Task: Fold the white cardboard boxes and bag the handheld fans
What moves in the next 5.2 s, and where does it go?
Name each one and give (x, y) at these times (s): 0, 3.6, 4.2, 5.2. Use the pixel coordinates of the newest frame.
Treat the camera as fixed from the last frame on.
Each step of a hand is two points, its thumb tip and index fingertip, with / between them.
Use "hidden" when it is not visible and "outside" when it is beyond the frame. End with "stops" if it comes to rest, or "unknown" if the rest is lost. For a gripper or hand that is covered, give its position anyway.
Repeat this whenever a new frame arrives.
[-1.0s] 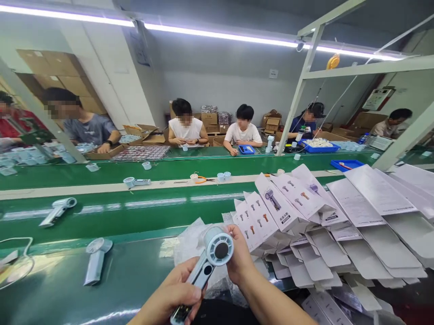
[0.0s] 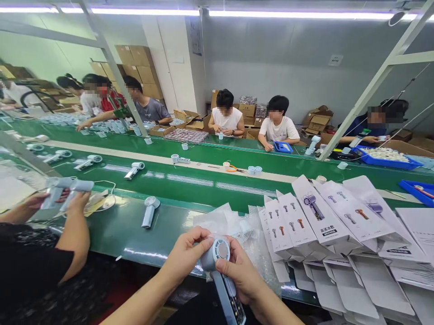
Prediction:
light blue handheld fan: (222, 275) (150, 215) (153, 226) hidden
clear bubble wrap bag: (217, 230) (161, 215) (159, 226) hidden
white cardboard fan box: (267, 231) (170, 239) (166, 246) (168, 224)
left hand: (217, 240)/(214, 245) (156, 218)/(154, 209) (158, 228)/(159, 224) (156, 242)/(170, 234)
right hand: (216, 265)/(220, 243) (174, 249)/(176, 225) (180, 257)/(176, 240) (172, 242)/(175, 219)

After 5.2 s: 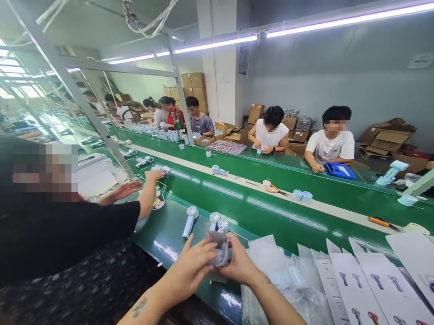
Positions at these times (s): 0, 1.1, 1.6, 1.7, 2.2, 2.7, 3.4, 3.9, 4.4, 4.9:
light blue handheld fan: (222, 227) (290, 312) (270, 287) (273, 290) (262, 304) outside outside outside outside outside
clear bubble wrap bag: hidden (264, 255) (264, 226) (260, 226) (262, 270) (266, 283) (270, 289) (268, 300) (265, 301) (272, 305)
white cardboard fan box: (218, 249) (272, 204) stops
left hand: (203, 264)/(216, 258) (262, 231)/(259, 235) (260, 215)/(256, 217) (252, 217)/(249, 220) (257, 285)/(253, 282) (260, 290)/(265, 293) (245, 310)/(264, 312) (253, 297)/(263, 301) (255, 313)/(258, 306) (238, 314)/(249, 306)
right hand: (217, 269)/(220, 240) (273, 301)/(275, 294) (264, 291)/(267, 282) (266, 293)/(269, 285) (273, 303)/(255, 284) outside/(266, 283) outside/(278, 309) outside/(271, 292) outside outside

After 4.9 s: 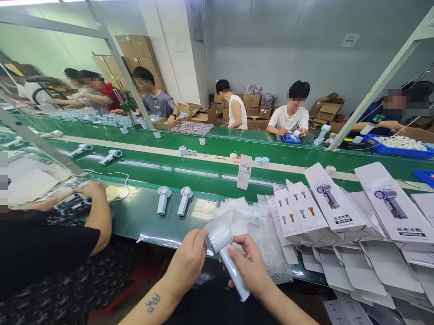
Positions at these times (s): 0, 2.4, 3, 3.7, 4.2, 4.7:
light blue handheld fan: (228, 257) hidden (165, 213) hidden hidden hidden
light blue handheld fan: (184, 200) (184, 200) (184, 200) (184, 200) (184, 200) (197, 201)
clear bubble wrap bag: (227, 229) hidden (164, 214) (185, 208) hidden hidden
white cardboard fan box: hidden (183, 199) (174, 217) (186, 211) (210, 170) (227, 173)
right hand: (229, 244)/(232, 243) (198, 205)/(194, 177) (181, 211)/(178, 198) (182, 230)/(194, 200) (210, 176)/(215, 164) (206, 194)/(209, 195)

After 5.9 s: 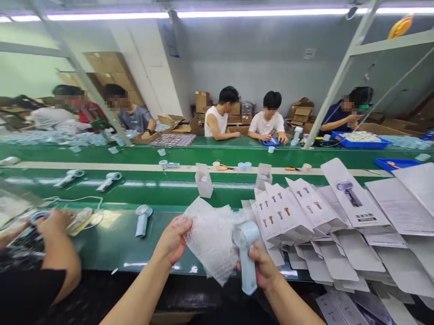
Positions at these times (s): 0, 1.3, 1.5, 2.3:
light blue handheld fan: (247, 255) (183, 292) (194, 286) (214, 280)
clear bubble wrap bag: (214, 239) (184, 256) (187, 253) (209, 255)
left hand: (191, 222)/(187, 218) (171, 257)/(173, 264) (174, 264)/(183, 261) (197, 267)/(198, 257)
right hand: (248, 256)/(241, 245) (178, 308)/(181, 261) (186, 298)/(191, 262) (206, 272)/(216, 246)

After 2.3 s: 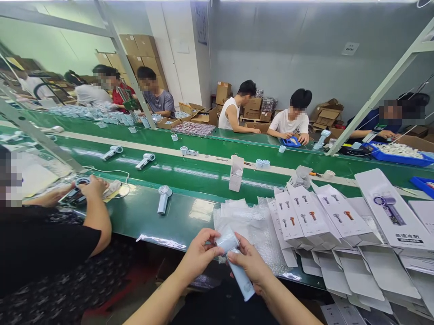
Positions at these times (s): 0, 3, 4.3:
light blue handheld fan: (235, 262) hidden (196, 206)
clear bubble wrap bag: (227, 239) hidden (195, 206)
white cardboard fan box: hidden (196, 207) (190, 224)
right hand: (228, 253)/(234, 233) (188, 215)/(188, 216) (197, 215)/(190, 208)

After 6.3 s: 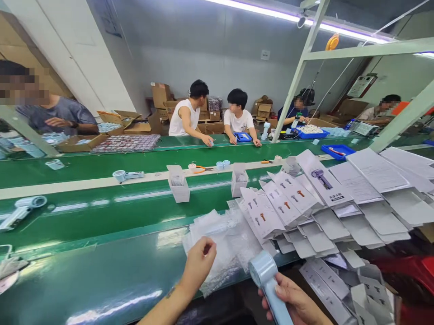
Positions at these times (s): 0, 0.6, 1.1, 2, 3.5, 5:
light blue handheld fan: (270, 287) (286, 265) (284, 263) (275, 259) (233, 316) (210, 284)
clear bubble wrap bag: (220, 246) (220, 246) (220, 246) (213, 235) (192, 261) (201, 260)
left hand: (219, 252)/(223, 261) (254, 259)/(259, 254) (246, 255)/(252, 255) (242, 265)/(245, 268) outside/(202, 302) (229, 287)/(213, 251)
right hand: (273, 288)/(262, 277) (290, 261)/(279, 258) (287, 256)/(275, 258) (277, 253)/(269, 253) (222, 304)/(210, 283) (224, 234)/(228, 241)

